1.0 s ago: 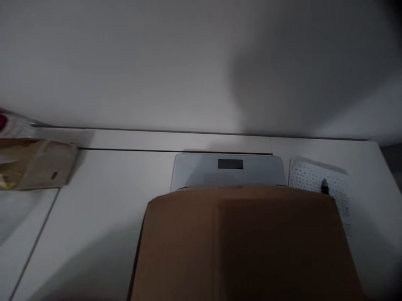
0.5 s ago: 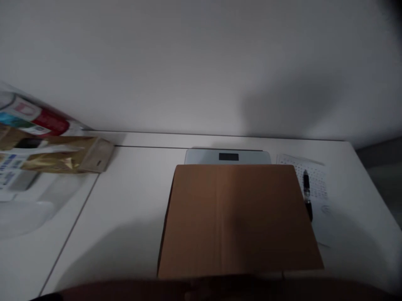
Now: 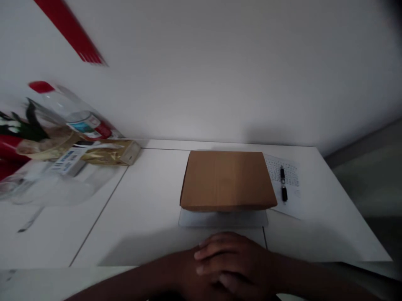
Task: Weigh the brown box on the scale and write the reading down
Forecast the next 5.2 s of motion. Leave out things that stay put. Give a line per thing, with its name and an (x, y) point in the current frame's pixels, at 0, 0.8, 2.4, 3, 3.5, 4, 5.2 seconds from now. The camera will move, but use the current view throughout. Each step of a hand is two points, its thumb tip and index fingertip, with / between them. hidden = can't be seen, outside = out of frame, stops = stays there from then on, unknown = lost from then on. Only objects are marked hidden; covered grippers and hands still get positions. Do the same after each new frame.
brown cardboard box: (227, 181) (227, 181) (229, 178) (216, 177) (152, 178) (116, 198) (126, 194)
left hand: (235, 295)/(248, 279) (168, 187)/(168, 165) (190, 190)/(187, 168) (169, 194)/(167, 168) (77, 221)/(69, 188) (15, 259)/(7, 226) (36, 251)/(32, 221)
right hand: (219, 287)/(199, 275) (291, 191)/(284, 167) (269, 196)/(261, 173) unknown

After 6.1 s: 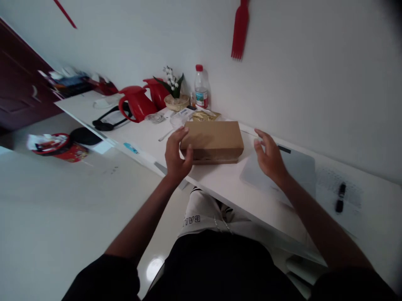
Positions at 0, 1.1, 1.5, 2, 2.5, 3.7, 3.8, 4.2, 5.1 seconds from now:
black pen: (340, 198) (340, 198) (341, 197) (386, 202) (367, 200) (366, 197) (365, 198) (367, 198) (370, 198)
left hand: (192, 147)/(190, 131) (348, 264)/(365, 264) (339, 257)/(355, 246) stops
right hand: (254, 141)/(253, 132) (349, 199)/(352, 204) (346, 190)/(340, 185) (366, 183)/(357, 188) (340, 184)/(342, 193) (342, 185)/(342, 193) stops

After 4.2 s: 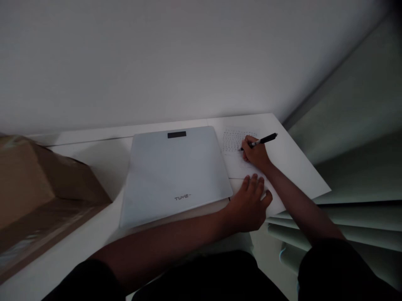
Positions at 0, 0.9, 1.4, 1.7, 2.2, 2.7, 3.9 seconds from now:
black pen: (259, 142) (261, 141) (283, 137) (257, 146) (250, 151) stops
left hand: (263, 210)/(267, 192) (264, 210)/(268, 192) (263, 210)/(268, 192) (264, 210)/(268, 192) (265, 209)/(268, 194) (272, 214)/(269, 204) unknown
right hand: (242, 142)/(245, 149) (242, 142)/(246, 149) (262, 125)/(263, 135) (252, 139)/(249, 135) (252, 143)/(242, 138) (252, 137)/(243, 136) (51, 211)/(35, 189)

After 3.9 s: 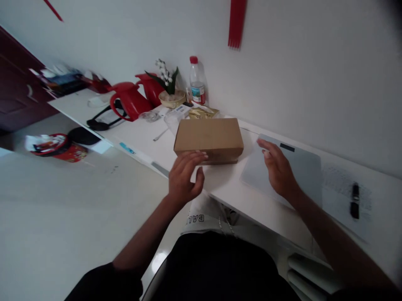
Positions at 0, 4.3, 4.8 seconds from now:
brown cardboard box: (209, 140) (306, 162) (304, 163)
left hand: (201, 169)/(209, 159) (277, 151)/(277, 138) (274, 152)/(274, 139)
right hand: (266, 154)/(258, 142) (359, 185)/(339, 166) (356, 184)/(336, 170)

